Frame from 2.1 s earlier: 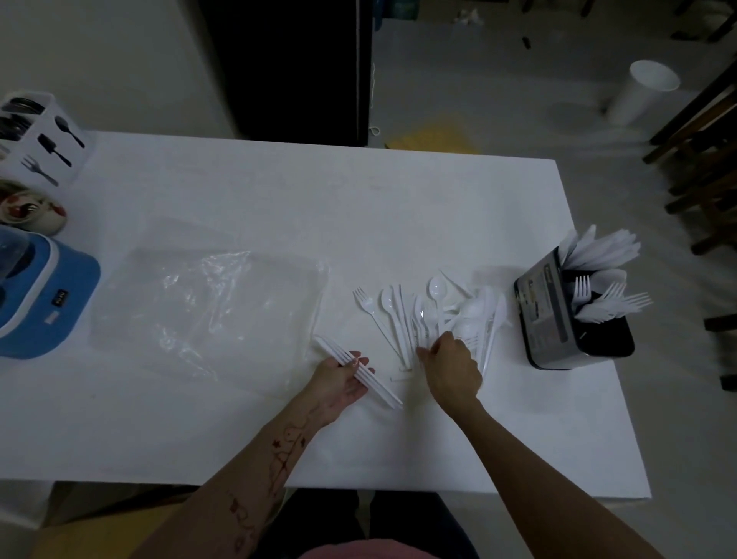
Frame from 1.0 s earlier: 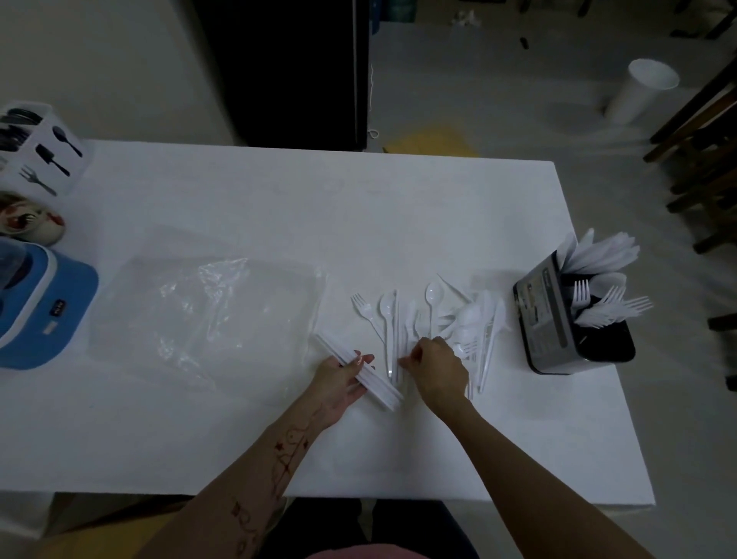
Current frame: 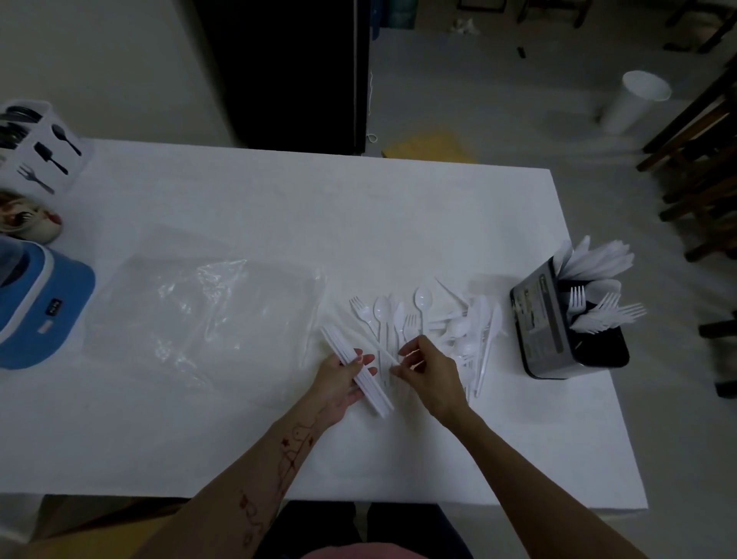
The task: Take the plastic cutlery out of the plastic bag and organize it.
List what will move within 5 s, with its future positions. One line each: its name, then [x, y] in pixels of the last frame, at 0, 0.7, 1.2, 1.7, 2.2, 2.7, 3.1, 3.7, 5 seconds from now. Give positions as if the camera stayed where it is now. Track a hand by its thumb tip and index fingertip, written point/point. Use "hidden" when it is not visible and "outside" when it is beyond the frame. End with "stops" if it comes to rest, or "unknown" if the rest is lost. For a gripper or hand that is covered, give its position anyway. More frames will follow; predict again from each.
right hand: [393, 367]/[402, 360] [398, 359]/[408, 363] [413, 355]/[418, 347] [416, 360]/[424, 360] [408, 364]/[424, 358] [380, 369]/[384, 363] [406, 354]/[416, 350] [381, 371]/[383, 374] [390, 380]/[391, 370]

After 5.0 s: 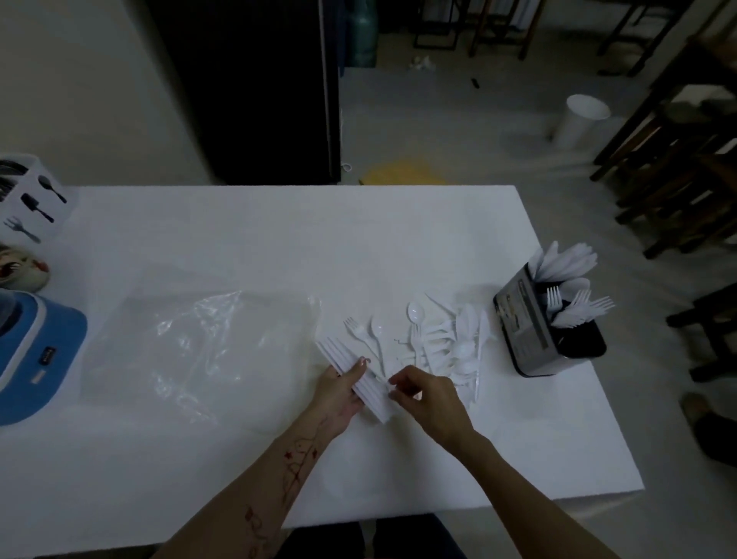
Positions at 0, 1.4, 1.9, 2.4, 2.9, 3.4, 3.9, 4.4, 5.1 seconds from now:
bunch of white plastic knives: [356, 378] [542, 232] [555, 252] hidden hidden hidden hidden hidden hidden
left hand: [367, 363]/[369, 361] [553, 234]/[547, 228] [556, 260]/[562, 258] [544, 272]/[547, 260] [449, 346]/[444, 336] [423, 386]/[417, 366] [449, 314]/[453, 329] [428, 336]/[431, 333] [419, 341]/[428, 342]
right hand: [393, 392]/[393, 383] [574, 239]/[560, 236] [597, 214]/[592, 202] [561, 259]/[543, 246] [484, 312]/[475, 299] [469, 351]/[475, 350] [454, 342]/[449, 336] [492, 329]/[488, 334] [461, 349]/[467, 354]

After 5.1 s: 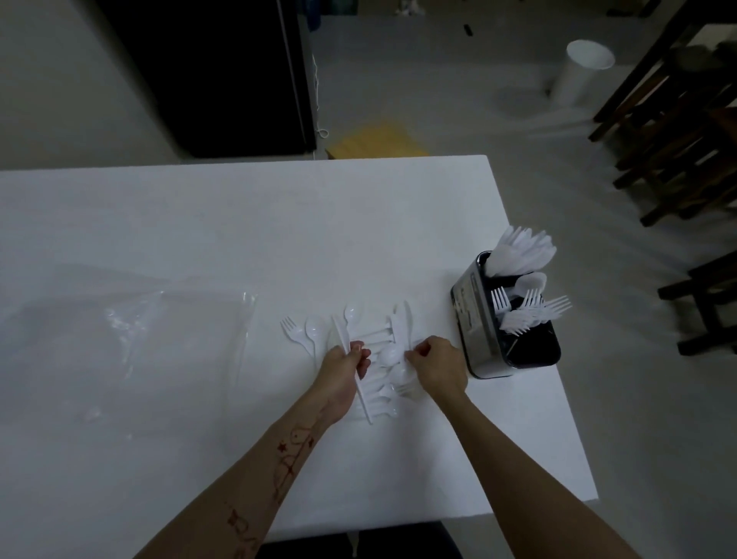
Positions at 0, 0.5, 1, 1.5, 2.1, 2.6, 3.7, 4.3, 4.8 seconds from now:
small bunch of white plastic knives: [352, 368] [356, 362] [357, 363] [361, 365] [347, 367] [352, 368] [308, 371] [294, 379] [294, 380]
left hand: [358, 346]/[365, 348] [360, 347]/[368, 344] [357, 348]/[362, 343] [361, 351]/[368, 348] [356, 354]/[362, 350] [355, 345]/[359, 346] [317, 358]/[310, 348] [303, 366]/[298, 357] [302, 365]/[297, 355]
right hand: [409, 350]/[416, 355] [414, 342]/[428, 341] [374, 361]/[391, 362] [381, 359]/[380, 358] [414, 329]/[419, 332] [423, 374]/[434, 378] [380, 421]/[367, 386] [425, 401]/[397, 370] [414, 407]/[369, 380]

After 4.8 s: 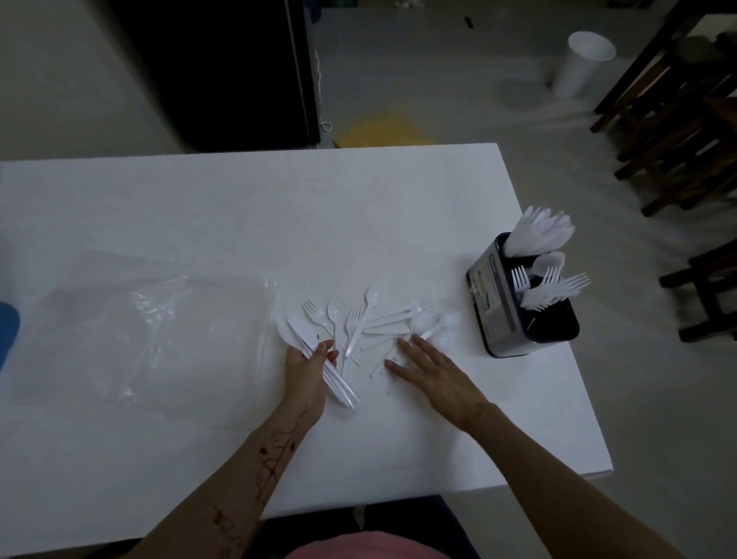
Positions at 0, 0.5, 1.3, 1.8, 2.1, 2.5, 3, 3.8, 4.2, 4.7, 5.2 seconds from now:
small bunch of white plastic knives: [319, 360] [335, 355] [478, 197] [518, 219] hidden hidden hidden hidden hidden hidden hidden
bunch of white plastic spoons: hidden hidden hidden hidden hidden hidden hidden hidden hidden [399, 364] [367, 353]
left hand: [326, 345]/[320, 336] [343, 342]/[348, 342] [491, 194]/[496, 190] [526, 221]/[517, 229] [520, 244]/[521, 255] [473, 289]/[472, 264] [357, 364]/[352, 352] [361, 366]/[356, 362] [346, 363]/[351, 363] [387, 352]/[397, 364] [366, 364]/[368, 356]
right hand: [434, 385]/[391, 359] [441, 391]/[412, 368] [550, 225]/[528, 225] [563, 221]/[544, 211] [548, 207]/[543, 178] [521, 226]/[515, 207] [401, 380]/[393, 341] [431, 390]/[413, 367] [437, 380]/[417, 368] [407, 379]/[399, 365] [413, 361]/[403, 344]

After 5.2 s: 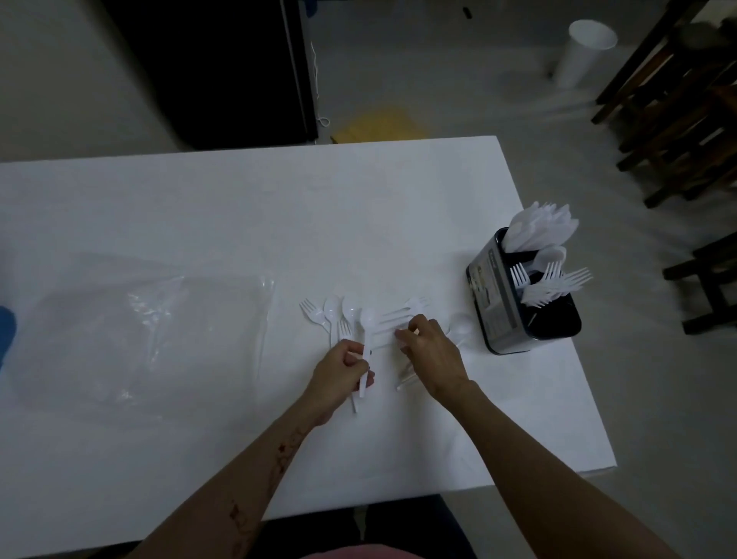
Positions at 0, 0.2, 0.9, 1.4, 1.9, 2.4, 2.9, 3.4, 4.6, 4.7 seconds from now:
bunch of white plastic spoons: [366, 352] [350, 347] [365, 355] [354, 349] [360, 351] [352, 359] [353, 364] [355, 366] [365, 360] [364, 363]
left hand: [365, 363]/[367, 355] [348, 355]/[353, 348] [367, 365]/[373, 364] [362, 341]/[365, 344] [367, 343]/[375, 339] [351, 344]/[363, 346] [354, 348]/[364, 352] [355, 349]/[366, 352] [380, 354]/[381, 350] [377, 355]/[378, 350]
right hand: [413, 359]/[403, 342] [418, 354]/[407, 344] [400, 337]/[400, 344] [406, 336]/[394, 333] [377, 354]/[384, 354] [450, 393]/[433, 368] [454, 387]/[425, 361] [447, 394]/[423, 367] [443, 408]/[429, 392] [442, 401]/[428, 385]

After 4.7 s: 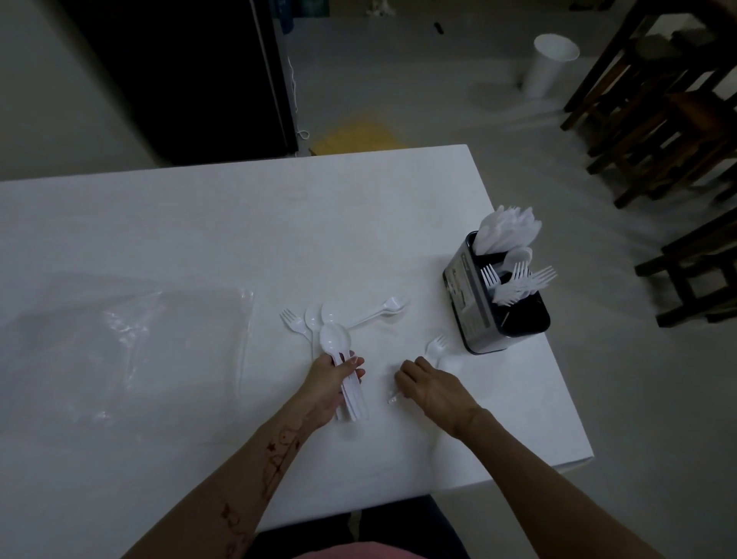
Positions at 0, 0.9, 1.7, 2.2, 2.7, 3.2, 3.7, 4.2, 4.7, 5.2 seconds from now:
bunch of white plastic spoons: [344, 369] [323, 367] [274, 370] [266, 363] [276, 359] [332, 331] [387, 278] [450, 237] [475, 247] [504, 249]
left hand: [357, 360]/[358, 356] [323, 340]/[347, 348] [285, 360]/[288, 354] [270, 350]/[284, 350] [286, 346]/[290, 345] [346, 324]/[352, 324] [403, 277]/[403, 271] [467, 233]/[465, 220] [494, 239]/[495, 238] [498, 266]/[507, 273]
right hand: [424, 403]/[409, 388] [345, 372]/[352, 378] [336, 350]/[345, 349] [307, 362]/[327, 362] [314, 363]/[324, 364] [380, 347]/[382, 352] [453, 288]/[441, 275] [512, 270]/[504, 268] [533, 269]/[523, 257] [516, 237]/[503, 217]

